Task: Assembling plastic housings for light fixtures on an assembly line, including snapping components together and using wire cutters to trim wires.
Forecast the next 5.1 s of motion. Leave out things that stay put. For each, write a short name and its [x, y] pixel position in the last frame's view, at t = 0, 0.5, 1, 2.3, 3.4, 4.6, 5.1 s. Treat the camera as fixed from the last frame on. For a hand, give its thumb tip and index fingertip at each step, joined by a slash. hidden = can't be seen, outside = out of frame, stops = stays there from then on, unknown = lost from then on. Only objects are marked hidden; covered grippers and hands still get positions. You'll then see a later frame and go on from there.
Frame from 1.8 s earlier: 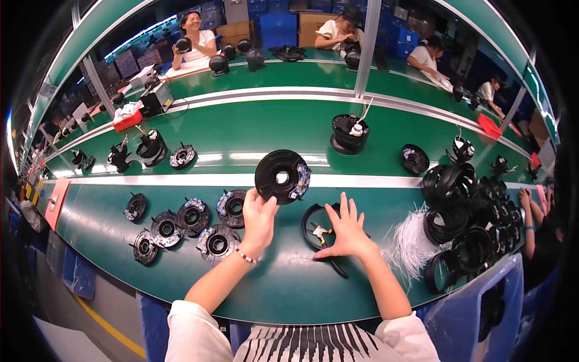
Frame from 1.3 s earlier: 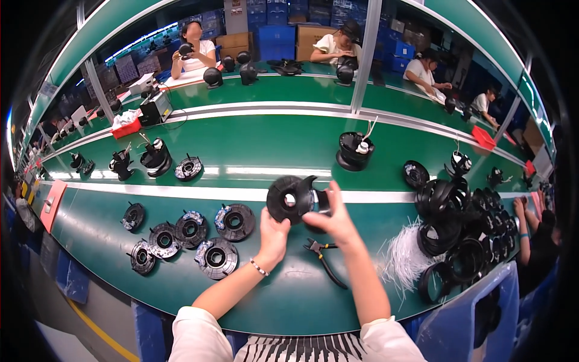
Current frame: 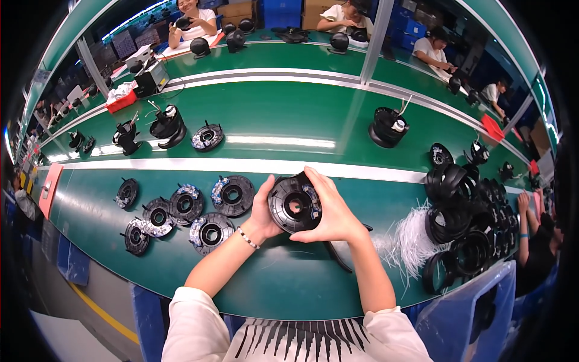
black disc with circuit board: [295, 205] [301, 190] [330, 207] [361, 234] [365, 137] stops
black plastic ring: [297, 201] [304, 187] [335, 206] [361, 236] [365, 140] stops
black disc with circuit board: [207, 138] [207, 138] [207, 138] [207, 138] [207, 138] [295, 161] [291, 161]
black plastic ring: [441, 271] [441, 271] [441, 271] [441, 271] [435, 271] [320, 231] [320, 231]
left hand: [270, 173]/[304, 179] [275, 172]/[301, 169] [313, 181]/[325, 188] [346, 204]/[365, 220] [310, 124]/[302, 117] [284, 167]/[281, 149] [283, 169]/[280, 151]
right hand: [296, 236]/[309, 168] [294, 224]/[330, 168] [329, 234]/[346, 199] [367, 254]/[383, 235] [422, 275]/[427, 276] [308, 258]/[334, 205] [309, 259]/[333, 202]

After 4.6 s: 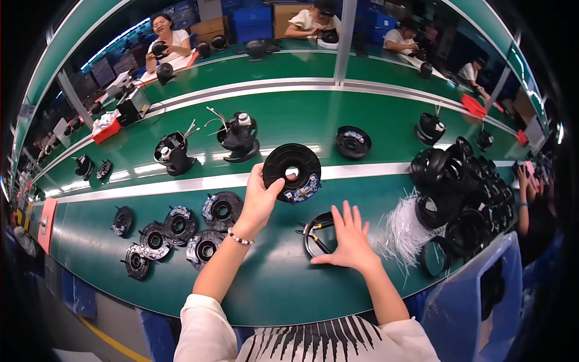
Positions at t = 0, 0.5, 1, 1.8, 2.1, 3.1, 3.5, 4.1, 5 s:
black disc with circuit board: [291, 173] [286, 173] [324, 196] [321, 203] [322, 203] [398, 144] [458, 151] stops
black plastic ring: [325, 236] [325, 236] [320, 195] [317, 206] [318, 205] [392, 148] [457, 153] stops
black housing with wires: [238, 137] [238, 137] [238, 137] [238, 137] [238, 137] [238, 137] [238, 137] [369, 138] [371, 163]
yellow and black wire cutters: [317, 237] [317, 237] [317, 237] [317, 237] [317, 237] [317, 237] [317, 237] [425, 207] [391, 185]
left hand: [282, 179]/[276, 163] [281, 181]/[275, 165] [312, 220]/[310, 187] [284, 184]/[323, 188] [290, 191]/[321, 193] [336, 145]/[346, 149] [321, 123]/[324, 136] [345, 162]/[347, 152] [338, 183]/[337, 170]
right hand: [316, 264]/[334, 209] [317, 264]/[332, 206] [310, 225]/[355, 178] [308, 248]/[329, 177] [302, 245]/[331, 183] [350, 216]/[364, 187] [323, 265]/[328, 221] [416, 233]/[421, 196] [386, 209]/[398, 181]

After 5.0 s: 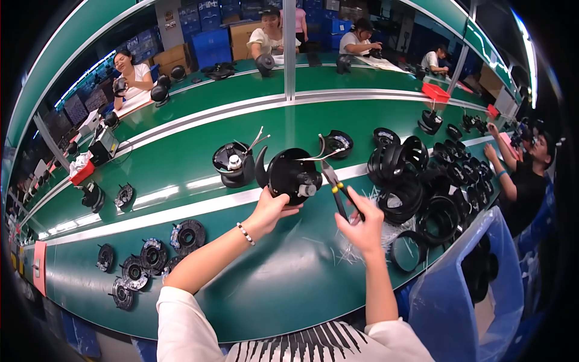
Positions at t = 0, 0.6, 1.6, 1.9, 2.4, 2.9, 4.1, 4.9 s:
black housing with wires: [292, 176] [351, 132] stops
black housing with wires: [234, 164] [234, 164] [275, 171] [279, 171] [285, 173] [261, 152] [249, 162] [249, 162]
yellow and black wire cutters: [339, 190] [333, 215] [316, 185] [315, 189] [317, 186] [308, 226] [278, 251] [278, 251]
black plastic ring: [408, 251] [408, 251] [408, 251] [408, 251] [408, 251] [408, 251] [407, 241] [279, 226]
left hand: [288, 198]/[288, 184] [271, 152]/[284, 168] [259, 192]/[250, 160] [260, 193]/[253, 156] [262, 194]/[259, 156] [256, 153]/[256, 147] unknown
right hand: [337, 215]/[345, 185] [334, 237]/[346, 210] [319, 213]/[334, 183] [315, 214]/[331, 186] [316, 212]/[328, 187] [313, 250]/[320, 223] [399, 248]/[401, 245] [270, 244]/[269, 240]

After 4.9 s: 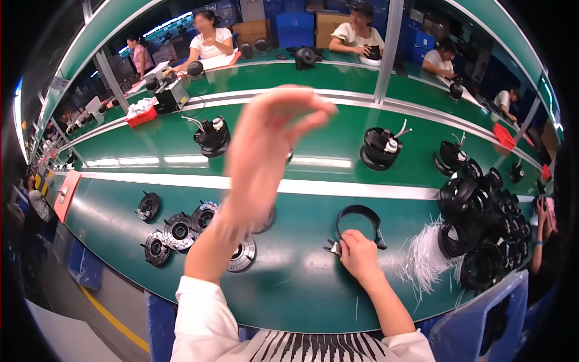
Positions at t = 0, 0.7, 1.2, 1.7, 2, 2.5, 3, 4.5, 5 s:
black disc with circuit board: [287, 156] [281, 151] [311, 220] [297, 219] [291, 215] [269, 219] [266, 221] [270, 235] [263, 235]
black plastic ring: [358, 227] [356, 218] [339, 228] [320, 239] [311, 234] [309, 204] [309, 204] [261, 234] [254, 234]
left hand: [283, 112]/[306, 96] [284, 147]/[283, 141] [290, 225]/[292, 217] [279, 230]/[277, 215] [271, 228]/[269, 213] [257, 231]/[249, 216] [257, 232]/[251, 216] [241, 223]/[262, 211] [229, 215]/[265, 210]
right hand: [342, 242]/[343, 239] [348, 241]/[359, 221] [345, 242]/[340, 238] [318, 239]/[320, 227] [312, 255]/[314, 249] [341, 200]/[329, 187] [313, 231]/[305, 183] [255, 266]/[284, 207] [254, 268]/[270, 201]

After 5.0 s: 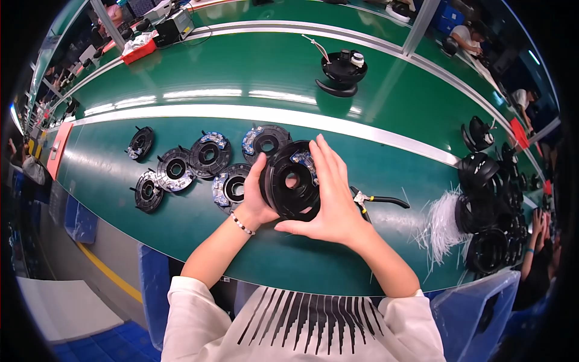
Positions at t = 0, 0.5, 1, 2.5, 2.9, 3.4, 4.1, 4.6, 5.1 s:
black disc with circuit board: [292, 180] [296, 187] [296, 186] [375, 205] [384, 205] [419, 195] [390, 105] [438, 118] [438, 118]
black plastic ring: [290, 179] [295, 185] [296, 184] [363, 205] [371, 203] [404, 193] [385, 107] [439, 121] [439, 121]
black housing with wires: [343, 72] [343, 72] [343, 72] [343, 72] [343, 72] [343, 72] [343, 72] [343, 72] [477, 126]
left hand: [256, 152]/[301, 150] [264, 162]/[299, 154] [247, 158]/[301, 155] [321, 166]/[346, 177] [327, 167]/[347, 176] [353, 163]/[364, 172] [334, 81]/[323, 69] [437, 107]/[429, 112] [430, 123]/[430, 121]
right hand: [284, 222]/[319, 140] [297, 227]/[308, 149] [288, 223]/[316, 147] [348, 215]/[366, 187] [354, 212]/[366, 187] [369, 203]/[384, 187] outside/[303, 346] [363, 272]/[375, 236] [351, 234]/[367, 180]

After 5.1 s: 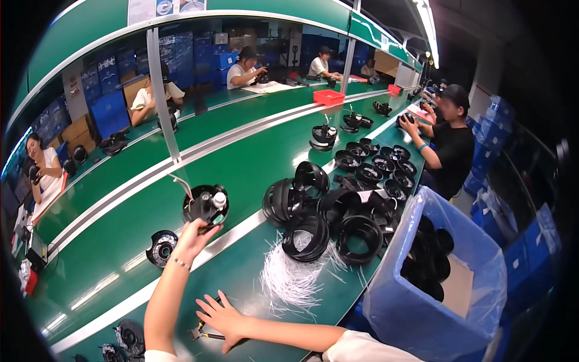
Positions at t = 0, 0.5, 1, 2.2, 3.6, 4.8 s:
yellow and black wire cutters: [206, 336] [210, 331] [151, 328] [225, 348] [213, 346] [213, 346]
black housing with wires: [206, 206] [170, 263] [182, 286] [144, 235] [151, 230] [151, 230]
black plastic ring: hidden hidden hidden hidden [209, 311] [183, 312]
black disc with circuit board: [132, 336] [132, 336] [132, 336] [132, 336] [132, 336] [143, 324]
left hand: [206, 222]/[208, 218] [169, 303]/[158, 282] [176, 328]/[156, 294] [137, 237]/[141, 235] [133, 338]/[128, 326] [135, 323]/[125, 311]
right hand: [229, 347]/[200, 308] [252, 324]/[231, 306] [223, 294]/[188, 278] [241, 355]/[227, 338] [221, 343]/[221, 340] [190, 337]/[179, 286]

